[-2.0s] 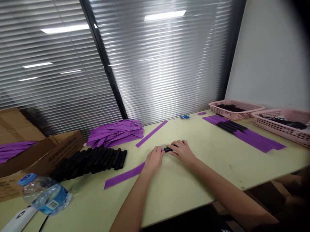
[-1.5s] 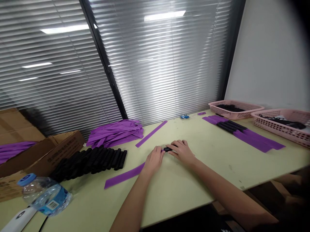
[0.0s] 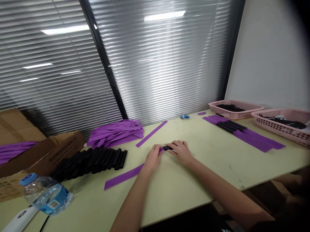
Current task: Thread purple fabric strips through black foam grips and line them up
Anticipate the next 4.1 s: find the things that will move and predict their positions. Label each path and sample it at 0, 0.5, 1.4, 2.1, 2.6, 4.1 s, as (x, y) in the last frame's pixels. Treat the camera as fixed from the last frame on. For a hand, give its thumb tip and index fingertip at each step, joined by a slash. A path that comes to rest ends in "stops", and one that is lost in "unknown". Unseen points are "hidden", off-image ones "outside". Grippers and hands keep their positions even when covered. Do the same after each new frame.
left hand: (162, 151)/(163, 149) (163, 150)/(165, 150) (164, 149)/(167, 149) (163, 148)/(165, 147) (164, 148)/(166, 148) (161, 144)/(164, 150)
right hand: (168, 150)/(167, 145) (168, 149)/(167, 145) (168, 149)/(167, 144) (170, 148)/(168, 143) (169, 149)/(167, 143) (166, 145)/(162, 140)

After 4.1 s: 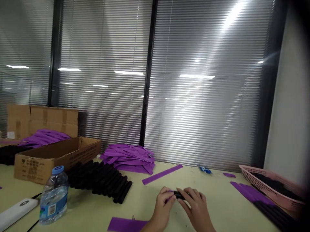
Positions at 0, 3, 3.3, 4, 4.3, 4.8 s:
black foam grip: (179, 195) (179, 146) (187, 152) (190, 161) (191, 163) (190, 164)
purple fabric strip: (136, 226) (171, 163) (172, 170) (180, 161) (178, 160) (173, 169)
left hand: (176, 194)/(177, 204) (175, 152)/(173, 151) (179, 156)/(180, 162) (184, 163)/(187, 160) (181, 163)/(185, 160) (182, 162)/(184, 162)

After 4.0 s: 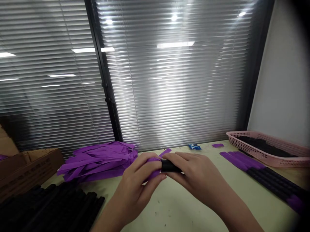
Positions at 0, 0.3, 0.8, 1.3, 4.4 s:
purple fabric strip: (153, 174) (149, 174) (138, 202) (143, 179) (139, 205)
left hand: (160, 176)/(165, 168) (155, 177)/(161, 171) (157, 174)/(161, 175) (159, 177)/(164, 175) (157, 168)/(163, 169)
right hand: (165, 170)/(164, 159) (165, 173)/(168, 159) (165, 177)/(171, 167) (166, 181)/(168, 167) (174, 177)/(171, 160)

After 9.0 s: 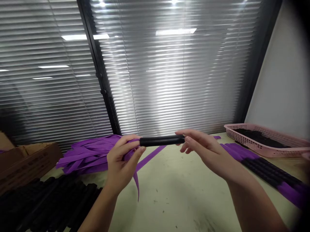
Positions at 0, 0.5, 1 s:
black foam grip: (162, 140) (177, 138) (179, 140)
purple fabric strip: (136, 178) (134, 192) (143, 186)
left hand: (143, 148)/(145, 144) (148, 151)/(154, 150) (150, 153)/(155, 153)
right hand: (184, 139)/(176, 134) (191, 134)/(185, 133) (187, 134)/(184, 135)

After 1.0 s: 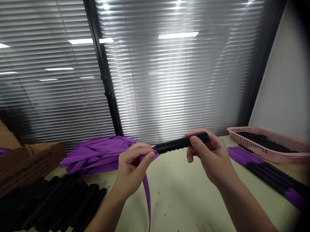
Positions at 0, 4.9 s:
left hand: (153, 154)/(158, 155) (175, 182)/(172, 157)

